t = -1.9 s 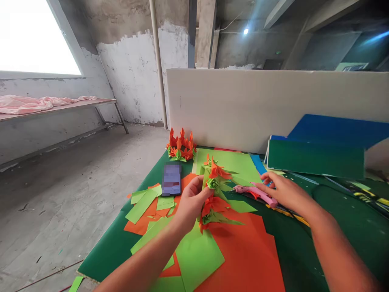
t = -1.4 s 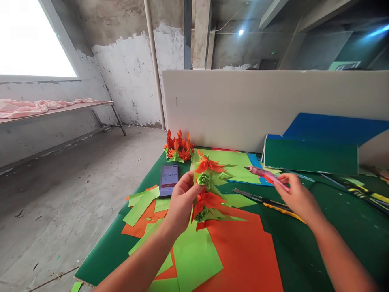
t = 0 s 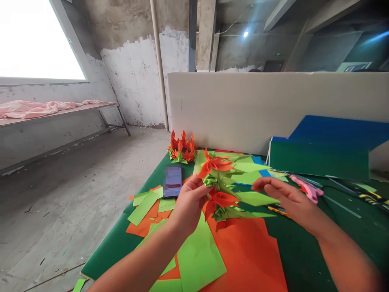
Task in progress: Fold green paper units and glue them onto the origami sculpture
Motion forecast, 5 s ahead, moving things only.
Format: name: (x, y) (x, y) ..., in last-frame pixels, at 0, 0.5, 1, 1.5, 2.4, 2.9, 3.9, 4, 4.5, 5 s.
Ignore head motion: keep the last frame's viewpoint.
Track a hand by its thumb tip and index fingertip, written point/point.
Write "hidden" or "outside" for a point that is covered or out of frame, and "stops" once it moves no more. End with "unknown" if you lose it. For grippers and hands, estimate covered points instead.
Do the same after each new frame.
green origami crown with orange flowers: (224, 188) (216, 158) (220, 152) (202, 129) (185, 129) (185, 138) stops
large green paper sheet: (238, 164) (238, 164) (238, 164) (238, 164) (238, 164) (238, 164) (238, 164) (238, 164) (239, 160) (237, 151)
left hand: (215, 185)/(212, 177) (201, 158)/(196, 153) (197, 137)/(206, 144) (185, 126)/(190, 126) (171, 130)/(170, 126) unknown
right hand: (267, 185)/(256, 185) (229, 165)/(232, 158) (236, 152)/(238, 146) (219, 128)/(221, 125) (200, 124)/(198, 119) (239, 172)/(238, 172) (239, 196)/(232, 191) (241, 195)/(233, 193) (239, 197)/(233, 192) (237, 194)/(231, 193)

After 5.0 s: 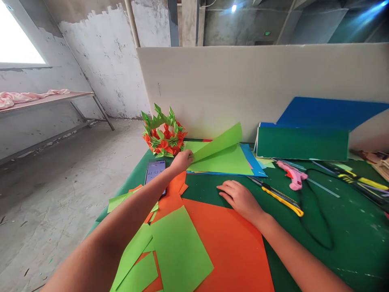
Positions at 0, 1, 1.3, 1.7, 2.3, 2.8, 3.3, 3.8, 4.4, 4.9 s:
large green paper sheet: (216, 146) (218, 138) (222, 147) (217, 150) (222, 141) (221, 129) (225, 131) (225, 133) (238, 150) (231, 129)
bunch of green paper sheets: (224, 163) (224, 163) (224, 163) (218, 162) (222, 147) (226, 138) (227, 142) (230, 141) (235, 154) (233, 134)
left hand: (193, 159)/(193, 159) (195, 157)/(206, 153) (204, 165)/(205, 158) (207, 169)/(207, 162) (200, 156)/(203, 157) (198, 146)/(201, 145) (199, 146)/(203, 146) (197, 146)/(208, 142) (209, 163)/(214, 160) (203, 140)/(205, 142)
right hand: (222, 192)/(216, 190) (235, 173)/(233, 164) (231, 170)/(228, 171) (232, 167)/(230, 170) (224, 172)/(221, 164) (227, 167)/(225, 168) (231, 161)/(233, 164) (235, 157)/(235, 160) (240, 157)/(236, 157) (224, 172)/(221, 168)

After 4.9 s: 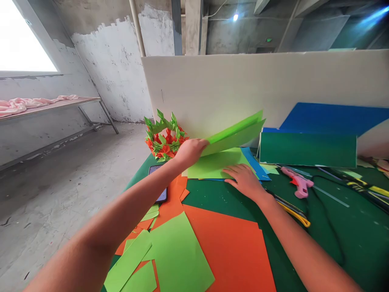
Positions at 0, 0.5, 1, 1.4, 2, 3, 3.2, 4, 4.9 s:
small green paper rectangle: (181, 253) (181, 253) (181, 253) (181, 253) (181, 253) (179, 275) (178, 275) (210, 153) (212, 155)
large green paper sheet: (232, 135) (235, 132) (238, 128) (244, 129) (238, 184) (245, 217) (249, 222) (222, 230) (231, 208)
bunch of green paper sheets: (235, 140) (235, 139) (238, 137) (244, 132) (245, 200) (251, 229) (255, 235) (229, 242) (238, 223)
left hand: (205, 145)/(207, 147) (204, 141)/(207, 142) (204, 137)/(207, 137) (204, 148)/(208, 149) (250, 199)/(247, 185) (180, 274)/(198, 218) (181, 259)/(196, 220) (205, 152)/(200, 144) (196, 187)/(194, 181)
right hand: (226, 177)/(223, 173) (228, 169)/(229, 173) (237, 154)/(234, 156) (226, 173)/(224, 166) (251, 179)/(250, 176) (258, 192)/(248, 181) (261, 194)/(252, 181) (244, 211)/(237, 191) (255, 195)/(250, 180)

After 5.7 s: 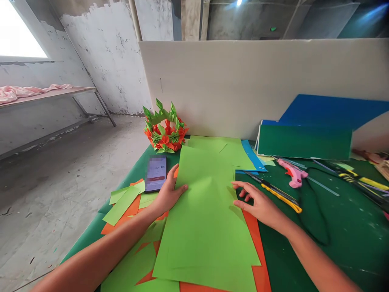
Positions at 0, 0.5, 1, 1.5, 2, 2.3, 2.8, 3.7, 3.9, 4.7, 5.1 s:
large green paper sheet: (207, 215) (208, 212) (204, 208) (210, 214) (212, 213) (216, 226) (216, 223) (217, 199) (215, 184) (218, 200) (214, 208)
bunch of green paper sheets: (211, 231) (211, 269) stops
left hand: (189, 184)/(179, 165) (187, 184)/(181, 167) (188, 183)/(184, 170) (188, 184)/(183, 170) (189, 187)/(176, 160) (184, 183)/(172, 161) (179, 178)/(177, 163) (193, 192)/(189, 176) (190, 185)/(185, 170) (204, 197)/(202, 185) (199, 190)/(202, 188)
right hand: (235, 199)/(232, 185) (236, 193)/(236, 178) (236, 192)/(234, 177) (236, 192)/(236, 186) (240, 191)/(236, 188) (242, 189)/(240, 183) (238, 223)/(228, 213) (244, 187)/(242, 177) (254, 179)/(247, 170) (229, 199)/(225, 184) (223, 204)/(222, 185)

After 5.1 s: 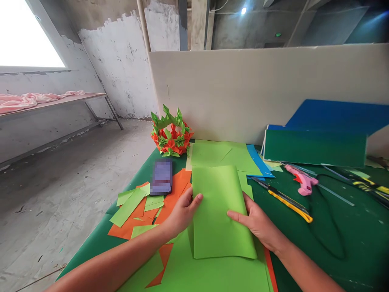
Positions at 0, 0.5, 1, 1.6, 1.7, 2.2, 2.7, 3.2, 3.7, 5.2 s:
large green paper sheet: (220, 213) (211, 220) (213, 222) (213, 222) (213, 222) (213, 222) (213, 222) (212, 216) stops
left hand: (205, 194)/(207, 192) (201, 196)/(201, 192) (198, 197)/(200, 195) (197, 197)/(199, 196) (197, 198)/(199, 197) (196, 200)/(198, 198) (196, 201)/(198, 200) (196, 197)/(202, 199) (194, 198)/(203, 201) (196, 201)/(201, 205)
right hand: (229, 210)/(227, 189) (223, 222)/(212, 204) (221, 228)/(210, 209) unknown

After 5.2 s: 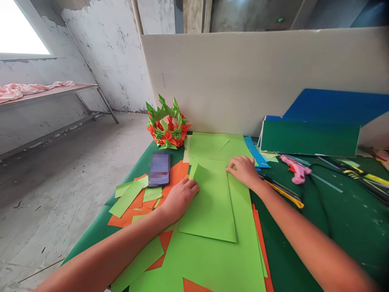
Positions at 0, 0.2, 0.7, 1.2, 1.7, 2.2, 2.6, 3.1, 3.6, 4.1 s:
yellow utility knife: (281, 192) (281, 192) (272, 182) (270, 189) (269, 195) (269, 195) (272, 209) (268, 208) (270, 207) (272, 207)
large green paper sheet: (208, 204) (212, 203) (215, 200) (208, 182) (212, 192) (216, 199) (215, 216) (218, 216) (219, 222) (220, 222)
left hand: (193, 192)/(198, 196) (190, 188)/(198, 192) (188, 187)/(199, 189) (190, 185)/(192, 186) (199, 203)/(192, 202) (199, 210)/(188, 205) (199, 204)/(186, 200) (201, 196)/(200, 198) (248, 218)/(242, 194) (251, 229)/(243, 195)
right hand: (226, 167)/(232, 171) (246, 173)/(247, 170) (280, 186)/(274, 179) (276, 195)/(269, 188) (270, 204)/(263, 191) (269, 201)/(261, 190) (276, 217)/(262, 206) (263, 214)/(252, 203) (263, 210)/(252, 199) (264, 207)/(252, 196)

